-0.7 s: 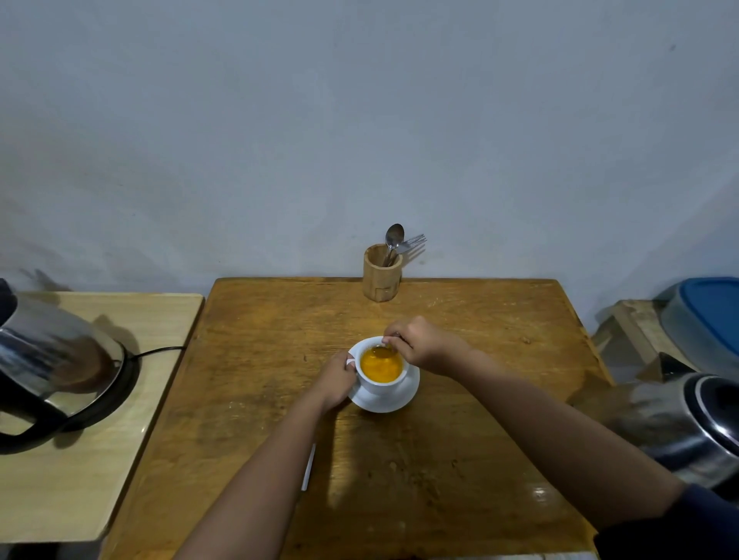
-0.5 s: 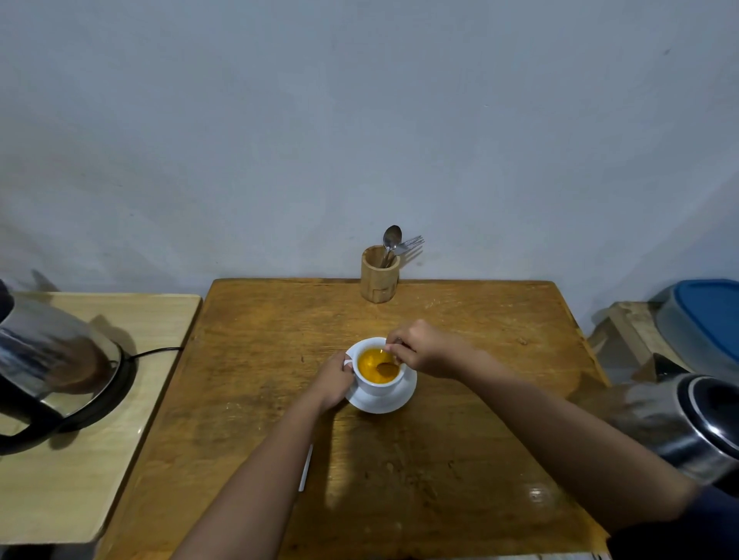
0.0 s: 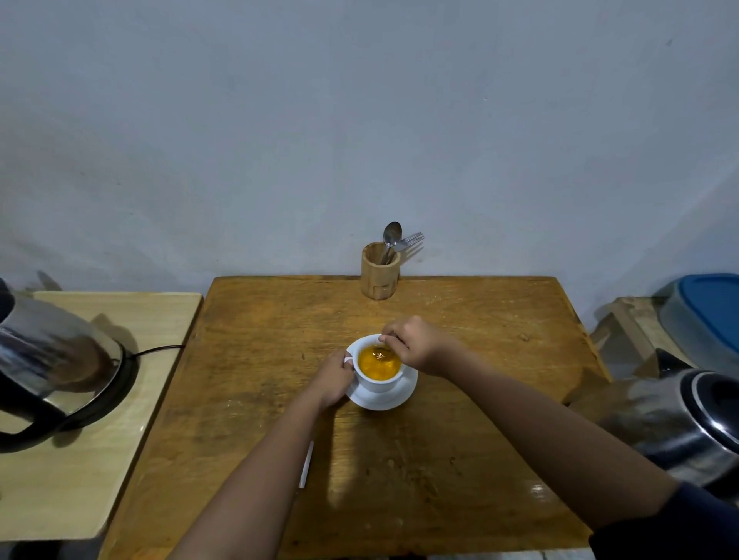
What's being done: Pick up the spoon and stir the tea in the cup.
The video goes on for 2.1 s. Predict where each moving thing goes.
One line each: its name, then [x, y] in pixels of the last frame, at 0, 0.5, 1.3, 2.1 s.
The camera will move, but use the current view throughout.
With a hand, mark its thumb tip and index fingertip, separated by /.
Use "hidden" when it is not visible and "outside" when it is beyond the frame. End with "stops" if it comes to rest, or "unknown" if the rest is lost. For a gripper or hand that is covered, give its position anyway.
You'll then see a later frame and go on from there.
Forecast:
metal spoon: [382, 349] [381, 353] [427, 315] [443, 380]
right hand: [380, 335]/[380, 341] [373, 339]/[379, 347] [462, 295]/[451, 305] [455, 412]/[451, 404]

